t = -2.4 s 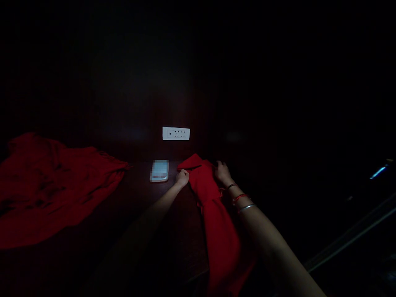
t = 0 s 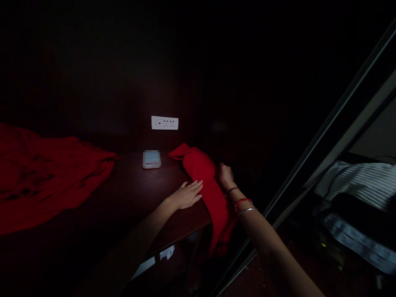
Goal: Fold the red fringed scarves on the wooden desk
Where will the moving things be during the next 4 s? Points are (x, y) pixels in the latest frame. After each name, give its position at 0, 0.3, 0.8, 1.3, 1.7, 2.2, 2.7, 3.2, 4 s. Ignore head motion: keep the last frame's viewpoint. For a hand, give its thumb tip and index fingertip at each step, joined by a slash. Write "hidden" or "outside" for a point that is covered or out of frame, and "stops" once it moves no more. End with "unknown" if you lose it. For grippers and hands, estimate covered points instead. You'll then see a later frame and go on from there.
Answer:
left hand: (202, 196)/(205, 188) (199, 197)/(203, 190) (196, 196)/(201, 190) (200, 201)/(207, 192) (193, 194)/(198, 195) (196, 196)/(200, 190) (196, 201)/(200, 192) (195, 189)/(199, 176) (182, 155)/(184, 152)
right hand: (222, 170)/(219, 169) (222, 176)/(220, 171) (215, 183)/(215, 181) (213, 195)/(216, 185) (213, 194)/(216, 188) (230, 187)/(226, 179) (235, 187)/(230, 180) (219, 182)/(218, 181) (196, 151)/(194, 152)

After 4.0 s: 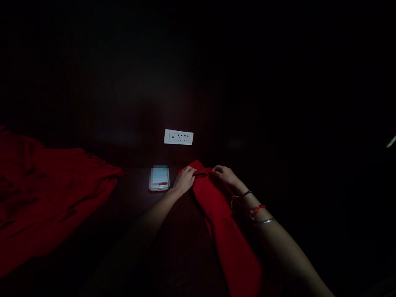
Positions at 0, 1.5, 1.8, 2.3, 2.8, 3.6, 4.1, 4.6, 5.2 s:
red scarf folded lengthwise: (223, 223) (227, 225) (226, 225) (224, 217) (230, 227) stops
left hand: (195, 176)/(198, 172) (194, 176)/(197, 177) (193, 184)/(190, 178) (199, 173)/(200, 169) (201, 175)/(192, 168) (193, 170)/(191, 160) (98, 210)/(94, 192) (94, 207)/(85, 188) (149, 184)/(146, 171)
right hand: (213, 173)/(210, 173) (204, 183)/(209, 173) (198, 199)/(203, 183) (204, 177)/(205, 171) unknown

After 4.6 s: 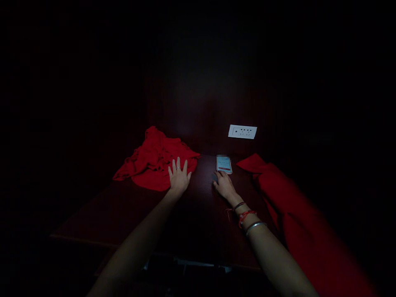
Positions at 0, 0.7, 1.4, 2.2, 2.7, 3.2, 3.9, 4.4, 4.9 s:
red scarf folded lengthwise: (294, 210) (294, 210) (281, 208) (284, 210) (285, 208) (285, 210) (294, 207) stops
left hand: (191, 173)/(186, 161) (219, 167)/(216, 157) (254, 171)/(247, 164) (254, 172)/(248, 164) (260, 168)/(263, 165) (258, 165)/(259, 161) (197, 166)/(198, 160) (185, 172)/(182, 161) (191, 170)/(193, 168)
right hand: (214, 181)/(214, 172) (242, 161)/(240, 157) (253, 165)/(255, 158) (267, 167)/(265, 168) (269, 174)/(264, 174) (271, 177)/(268, 177) (222, 171)/(219, 169) (203, 182)/(201, 176) (204, 179)/(205, 166)

